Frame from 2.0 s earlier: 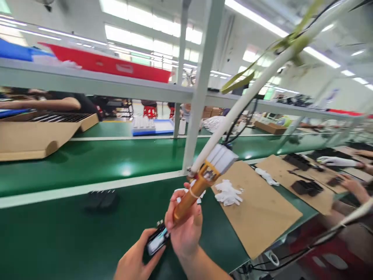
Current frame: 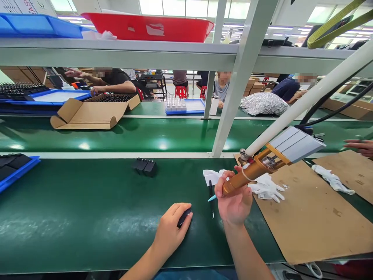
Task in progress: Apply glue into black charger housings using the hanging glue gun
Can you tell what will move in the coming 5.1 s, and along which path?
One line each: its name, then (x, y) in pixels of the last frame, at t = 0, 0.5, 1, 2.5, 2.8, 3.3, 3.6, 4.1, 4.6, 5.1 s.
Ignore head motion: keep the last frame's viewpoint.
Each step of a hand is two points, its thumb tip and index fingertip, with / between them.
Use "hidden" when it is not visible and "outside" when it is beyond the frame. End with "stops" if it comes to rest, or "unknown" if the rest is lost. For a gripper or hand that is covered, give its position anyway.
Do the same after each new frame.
black charger housing: (184, 217) (189, 216) (176, 211) (166, 169) (166, 169) (166, 169) (173, 171) (178, 184) (172, 167) (166, 164)
row of black chargers: (146, 166) (146, 166) (146, 166) (138, 164) (150, 139) (49, 141) stops
left hand: (189, 213)/(192, 207) (191, 215)/(193, 205) (171, 195)/(183, 191) (155, 166)/(145, 152) (161, 143)/(149, 134) (166, 149)/(161, 142) (177, 173)/(175, 163) (172, 179)/(182, 168) (170, 169)/(171, 159) (168, 159)/(164, 147)

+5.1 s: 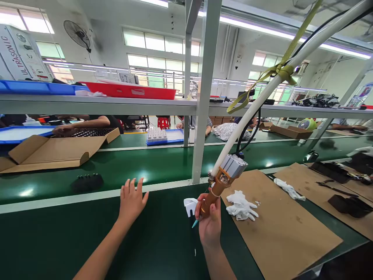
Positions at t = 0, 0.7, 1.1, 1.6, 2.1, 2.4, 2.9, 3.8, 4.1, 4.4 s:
orange hanging glue gun: (219, 187) (221, 187) (223, 186) (229, 177) (226, 175) (223, 174) (222, 174) (220, 176) stops
black charger housing: (144, 200) (136, 198) stops
black charger housing: hidden (168, 169) (168, 169) (168, 169) (168, 169) (168, 169) (168, 169) (161, 188) (136, 215) (136, 225)
left hand: (146, 193)/(143, 181) (170, 190)/(166, 183) (170, 190)/(166, 183) (170, 190)/(166, 183) (170, 190)/(166, 183) (170, 190)/(166, 183) (171, 188)/(167, 183) (164, 213)/(171, 191) (147, 260)/(166, 217) (160, 257)/(168, 231)
right hand: (213, 202)/(209, 194) (215, 200)/(212, 191) (216, 198)/(213, 189) (222, 191)/(221, 184) (217, 188)/(218, 182) (213, 189)/(215, 182) (210, 191)/(212, 183) (207, 195)/(208, 187) (207, 197)/(208, 187) (205, 198)/(206, 189)

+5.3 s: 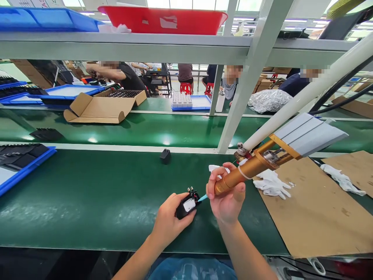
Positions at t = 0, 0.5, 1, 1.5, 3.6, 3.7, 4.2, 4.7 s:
orange hanging glue gun: (256, 164) (253, 166) (249, 165) (251, 166) (252, 168) (260, 167) (265, 162) (264, 163)
black charger housing: (188, 205) (181, 205) (182, 205) (184, 204) (189, 206) (184, 203) (171, 209) (167, 200)
left hand: (192, 210)/(191, 197) (190, 208)/(189, 196) (198, 207)/(196, 194) (194, 207)/(193, 191) (179, 184)/(188, 184) (178, 185)/(186, 183) (174, 188)/(181, 186) (170, 183)/(177, 183)
right hand: (243, 183)/(225, 169) (242, 182)/(224, 162) (234, 183)/(216, 166) (240, 183)/(221, 161) (250, 180)/(238, 166) (251, 180)/(241, 165) (252, 179)/(242, 162) (252, 178)/(243, 160)

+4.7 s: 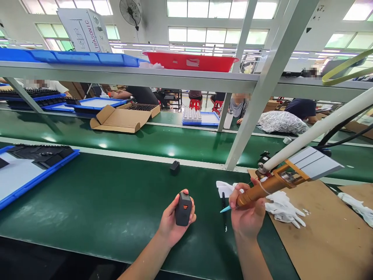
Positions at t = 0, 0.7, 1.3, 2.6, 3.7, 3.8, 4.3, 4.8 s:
orange hanging glue gun: (274, 184) (275, 181) (274, 182) (271, 190) (271, 188) (268, 187) (265, 186) (265, 186)
black charger housing: (184, 209) (177, 162) hidden (173, 166) stops
black charger housing: (265, 158) (265, 158) (265, 158) (229, 149) (196, 219) stops
left hand: (181, 195)/(187, 195) (186, 168)/(185, 164) (187, 166)/(188, 158) (224, 155)/(222, 152) (197, 228)/(197, 215) (197, 226)/(196, 214) (199, 226)/(197, 213) (200, 227)/(197, 214)
right hand: (262, 197)/(252, 178) (263, 196)/(254, 179) (262, 195)/(254, 183) (265, 200)/(248, 193) (262, 202)/(242, 182) (260, 202)/(239, 182) (256, 201)/(234, 182) (256, 201)/(235, 179)

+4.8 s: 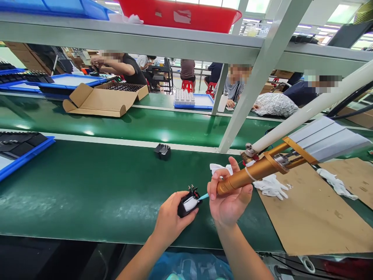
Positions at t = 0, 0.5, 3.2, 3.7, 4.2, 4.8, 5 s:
orange hanging glue gun: (262, 167) (258, 167) hidden hidden (268, 165) stops
black charger housing: (189, 202) (194, 203) hidden hidden (195, 215) hidden hidden
right hand: (252, 182)/(230, 161) (246, 183)/(223, 168) unknown

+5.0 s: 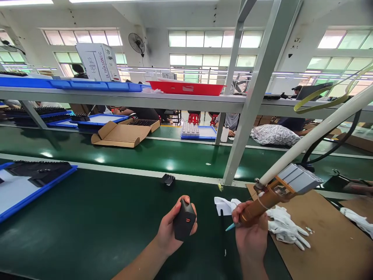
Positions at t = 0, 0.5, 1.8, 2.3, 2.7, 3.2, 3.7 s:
black charger housing: (166, 179) (166, 179) (183, 163) (184, 161) (175, 160) stops
black charger housing: (171, 180) (171, 180) (187, 166) (186, 161) (178, 161) stops
black charger housing: (184, 220) (176, 185) (195, 165) (191, 160) (182, 162) stops
left hand: (183, 201)/(188, 203) (187, 190)/(187, 187) (184, 163)/(179, 158) (186, 164)/(178, 154) (225, 189)/(223, 187) (209, 181)/(210, 178) (200, 193)/(202, 187)

